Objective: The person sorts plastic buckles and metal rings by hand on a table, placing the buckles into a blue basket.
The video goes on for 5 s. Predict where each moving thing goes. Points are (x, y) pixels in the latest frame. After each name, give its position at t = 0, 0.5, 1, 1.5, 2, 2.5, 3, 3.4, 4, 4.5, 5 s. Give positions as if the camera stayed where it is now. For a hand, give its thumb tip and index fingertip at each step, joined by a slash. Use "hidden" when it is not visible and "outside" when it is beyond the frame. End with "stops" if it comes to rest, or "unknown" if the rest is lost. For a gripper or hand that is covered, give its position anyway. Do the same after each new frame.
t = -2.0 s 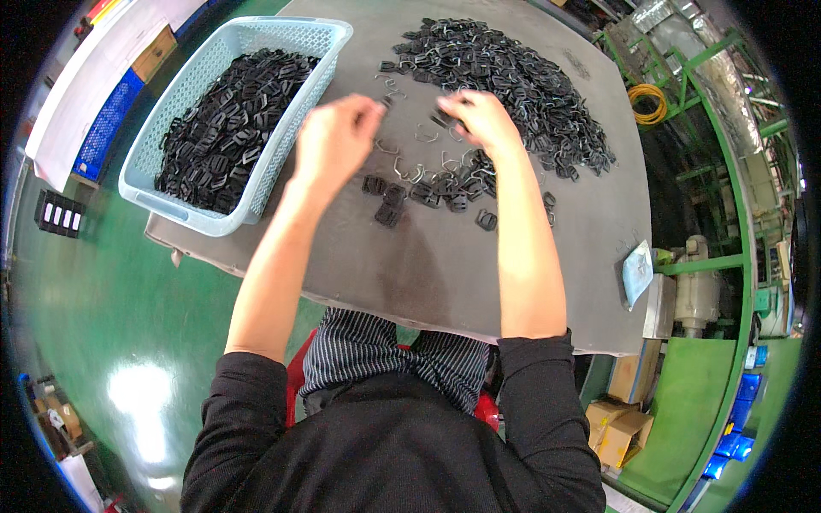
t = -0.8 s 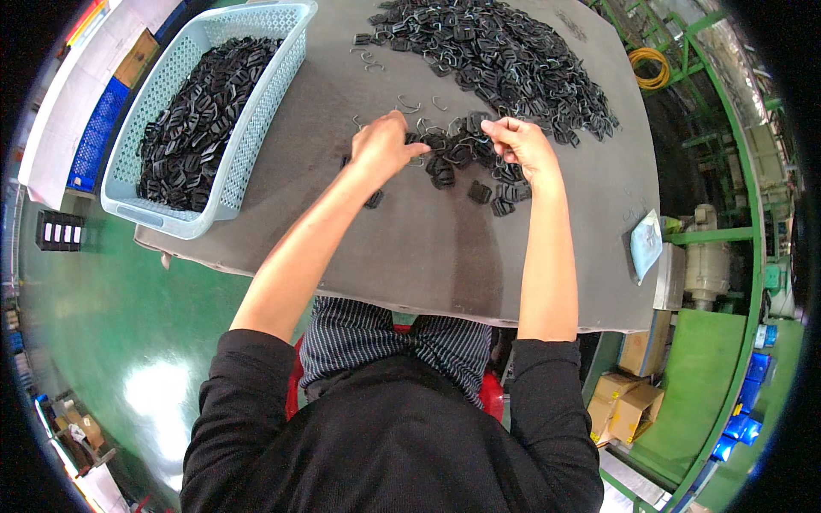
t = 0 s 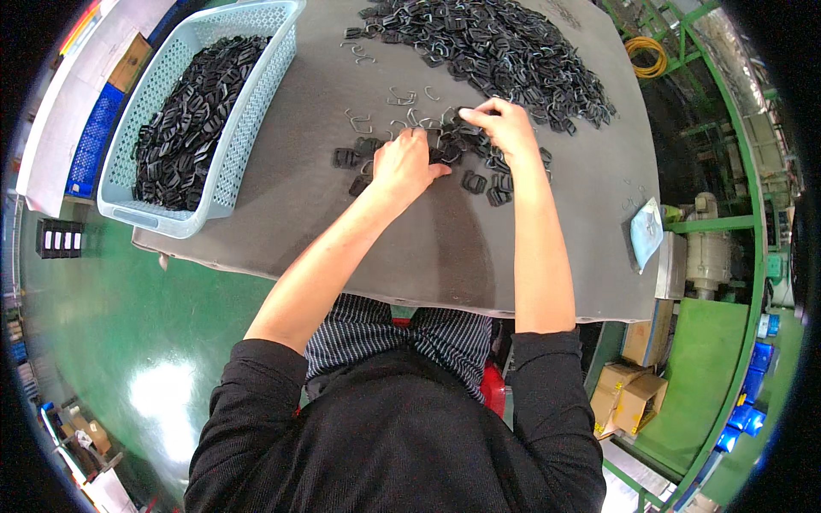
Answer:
handful of black plastic buckles: hidden (354, 134) (345, 158) (341, 150) (323, 168) (334, 167) hidden hidden hidden hidden hidden
handful of black plastic buckles: hidden (464, 152) (468, 137) (439, 136) (491, 153) (457, 177) hidden hidden hidden hidden hidden
handful of black plastic buckles: hidden hidden hidden hidden hidden hidden hidden hidden (452, 106) (489, 152) (482, 130)
left hand: (443, 170)/(419, 150) (369, 118)/(381, 112) (355, 166)/(339, 155) (351, 158)/(341, 140) (345, 173)/(339, 168) (340, 165)/(324, 163) (166, 125)/(147, 92) (425, 125)/(430, 103) (453, 111)/(452, 99) (492, 155)/(473, 138) (494, 120)/(487, 132)
right hand: (467, 115)/(478, 116) (455, 167)/(466, 147) (468, 136)/(476, 138) (427, 117)/(424, 114) (478, 133)/(472, 133) (447, 178)/(456, 164) (344, 67)/(372, 31) (461, 141)/(464, 125) (564, 156)/(561, 153) (527, 158)/(538, 161) (511, 156)/(529, 159)

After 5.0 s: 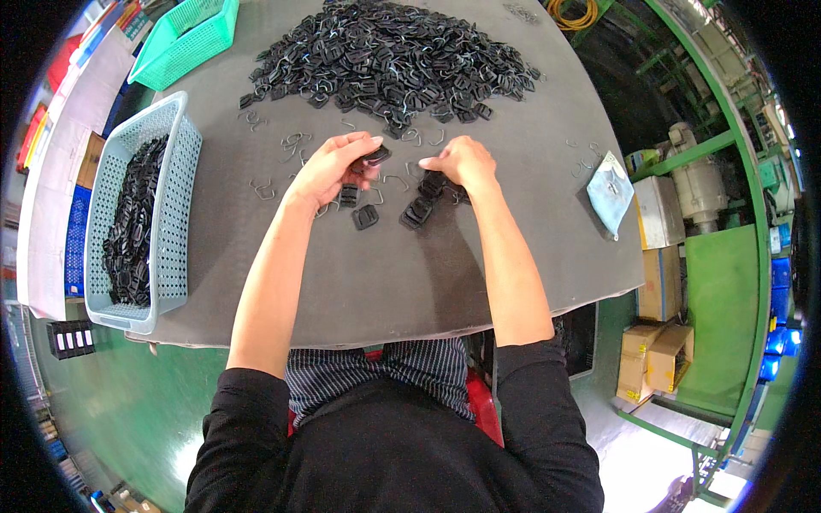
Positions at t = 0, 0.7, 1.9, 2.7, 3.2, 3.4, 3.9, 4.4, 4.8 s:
handful of black plastic buckles: (371, 158) (322, 135) (283, 201) (289, 205) (363, 211) (314, 227) (410, 192) (396, 218) (316, 240)
handful of black plastic buckles: (434, 177) (425, 187) (356, 199) (522, 157) (385, 193) (434, 187) (438, 180) (448, 212) (420, 213)
left hand: (378, 143)/(378, 156) (352, 134)/(334, 141) (288, 176)/(292, 179) (292, 178)/(308, 174) (368, 220)/(355, 210) (329, 204)/(339, 202) (414, 195)/(400, 187) (405, 211)/(399, 203) (312, 210)/(324, 208)
right hand: (427, 165)/(451, 161) (416, 186)/(432, 180) (352, 194)/(367, 185) (518, 141)/(514, 129) (381, 204)/(401, 193) (413, 173)/(415, 178) (434, 187)/(447, 181) (440, 225)/(450, 209) (408, 226)/(421, 208)

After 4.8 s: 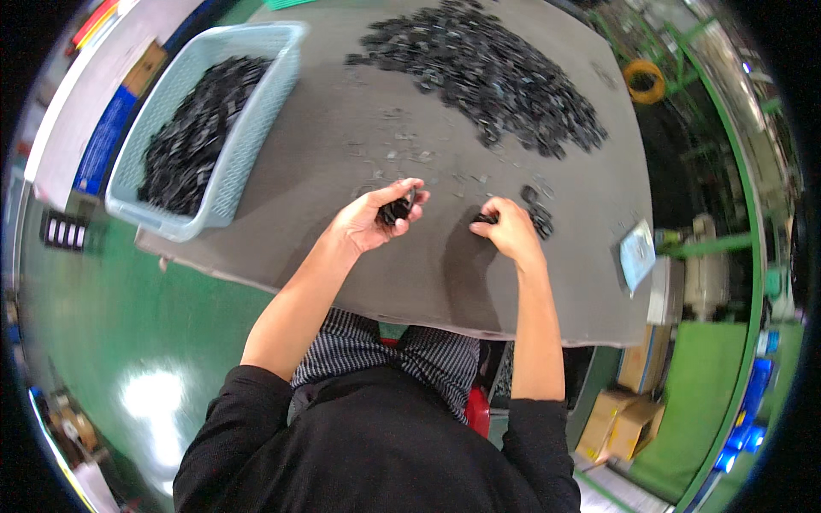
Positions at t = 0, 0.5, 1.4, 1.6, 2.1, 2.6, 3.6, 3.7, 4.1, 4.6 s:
few black plastic buckles: hidden hidden (529, 195) (531, 194) (476, 170) (502, 219) (347, 103) hidden hidden hidden
few black plastic buckles: (539, 218) (539, 218) (546, 221) (557, 224) (536, 229) (558, 234) hidden hidden hidden hidden
bunch of metal rings: (400, 151) (400, 151) (400, 151) (400, 151) (400, 151) (400, 151) (400, 151) (400, 151) (400, 151) (446, 175)
left hand: (405, 179)/(414, 182) (172, 108)/(153, 94) (517, 195)/(516, 179) (525, 196)/(523, 180) (491, 161)/(494, 165) (500, 216)/(499, 208) (347, 72)/(355, 80) (247, 55)/(256, 65) (302, 120)/(310, 100) (436, 163)/(437, 140)
right hand: (472, 227)/(486, 215) (215, 96)/(251, 43) (551, 216)/(549, 217) (561, 221)/(559, 223) (533, 227)/(540, 229) (556, 228)/(557, 234) (612, 195)/(630, 205) (607, 199)/(627, 212) (543, 194)/(567, 183) (468, 172)/(485, 152)

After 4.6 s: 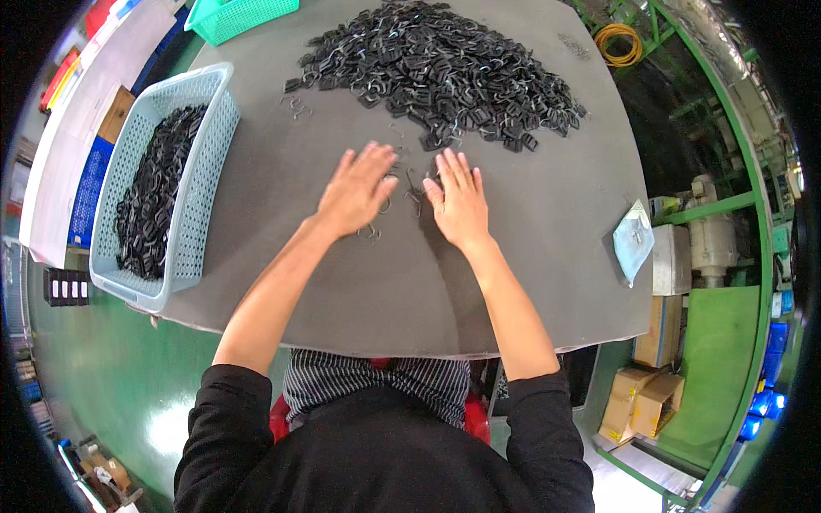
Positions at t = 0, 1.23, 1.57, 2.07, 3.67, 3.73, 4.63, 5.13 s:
bunch of metal rings: (403, 192) (384, 241) (467, 235) hidden hidden hidden hidden hidden
batch of black buckles with metal rings: hidden hidden hidden hidden (412, 190) (411, 191) (418, 205) (418, 205)
handful of black plastic buckles: hidden hidden hidden hidden hidden hidden (353, 118) (367, 103)
left hand: (388, 183)/(387, 156) (233, 197)/(244, 186) (234, 195)/(248, 184) (237, 194)/(250, 183) (361, 149)/(362, 137) (353, 152)/(354, 143) (356, 107)/(365, 111) (376, 112)/(358, 101)
right hand: (426, 186)/(442, 158) (303, 279)/(294, 243) (464, 219)/(469, 196) (586, 361)/(593, 351) (442, 155)/(455, 142) (460, 158)/(470, 147) (457, 136)/(464, 127) (462, 150)/(464, 127)

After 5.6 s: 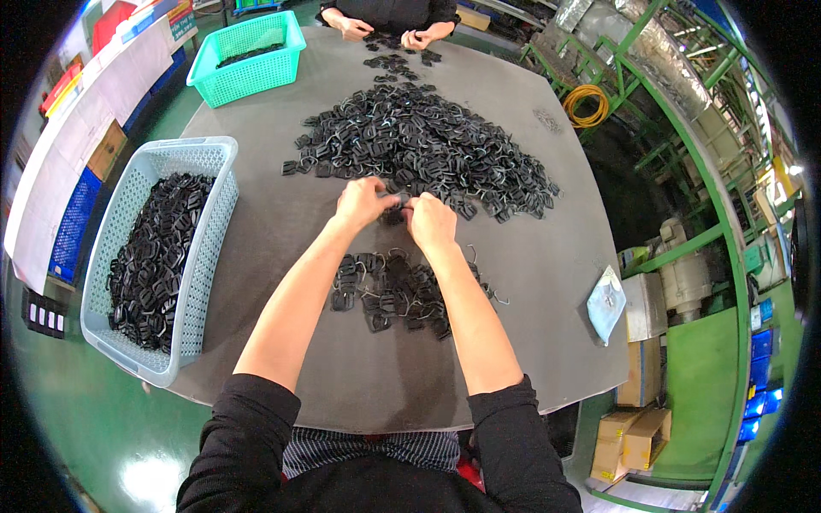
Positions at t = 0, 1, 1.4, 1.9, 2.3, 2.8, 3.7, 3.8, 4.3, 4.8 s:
batch of black buckles with metal rings: (398, 290) (398, 290) (398, 290) (398, 290) (398, 290) (398, 290) (398, 290) (398, 290) (398, 290) (384, 276)
handful of black plastic buckles: (387, 195) (375, 207) (368, 214) (425, 221) (434, 239) (383, 247) (426, 243) (361, 226) hidden hidden
handful of black plastic buckles: hidden hidden (497, 239) (493, 222) (532, 281) (500, 259) (486, 304) (492, 308) (170, 240) hidden
left hand: (394, 197)/(380, 188) (382, 209)/(371, 201) (391, 197)/(396, 196) (430, 231)/(422, 227) (455, 249)/(444, 242) (407, 227)/(408, 232) (430, 252)/(413, 252) (373, 234)/(352, 234) (120, 281)/(110, 262) (346, 284)/(342, 256)
right hand: (405, 217)/(415, 208) (466, 230)/(469, 235) (484, 216)/(484, 215) (482, 228)/(489, 234) (532, 264)/(524, 267) (479, 271)/(485, 267) (482, 313)/(493, 300) (487, 318)/(498, 306) (173, 268)/(180, 224) (383, 275)/(385, 248)

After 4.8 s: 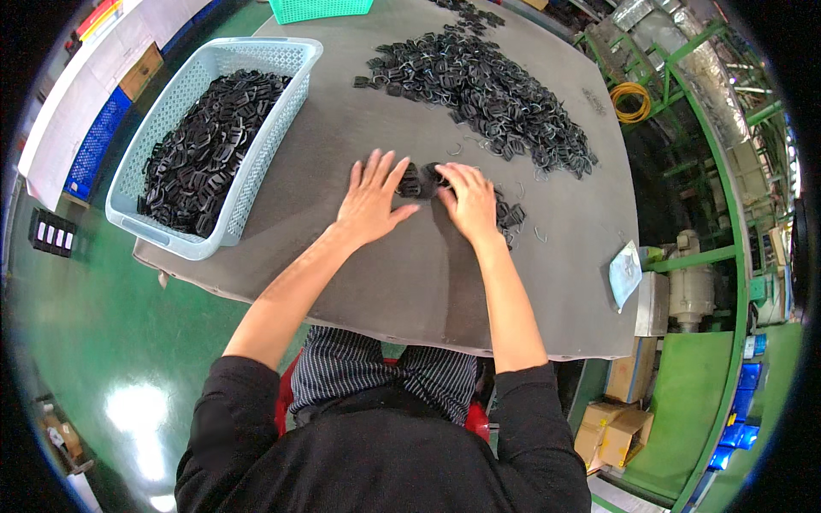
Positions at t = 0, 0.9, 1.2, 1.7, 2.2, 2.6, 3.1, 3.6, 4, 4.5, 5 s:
batch of black buckles with metal rings: (443, 190) (491, 213) stops
handful of black plastic buckles: hidden (378, 156) (343, 152) (350, 199) (461, 133) (470, 147) (458, 164) (422, 158) (433, 159) (423, 151) (456, 192)
handful of black plastic buckles: hidden hidden hidden hidden hidden (501, 186) (497, 166) (485, 148) (513, 186) (533, 205) (524, 190)
left hand: (403, 193)/(407, 163) (382, 155)/(367, 144) (351, 128)/(361, 132) (355, 203)/(348, 200) (460, 139)/(448, 128) (472, 153)/(458, 141) (459, 175)/(444, 154) (440, 166)/(436, 169) (448, 140)/(448, 146) (447, 138)/(451, 140) (467, 197)/(456, 183)
right hand: (438, 192)/(445, 167) (477, 151)/(471, 147) (456, 156)/(462, 151) (416, 187)/(424, 187) (481, 166)/(496, 163) (494, 191)/(505, 185) (493, 175)/(509, 173) (474, 158)/(492, 159) (498, 178)/(503, 181) (527, 183)/(521, 184) (518, 175)/(517, 179)

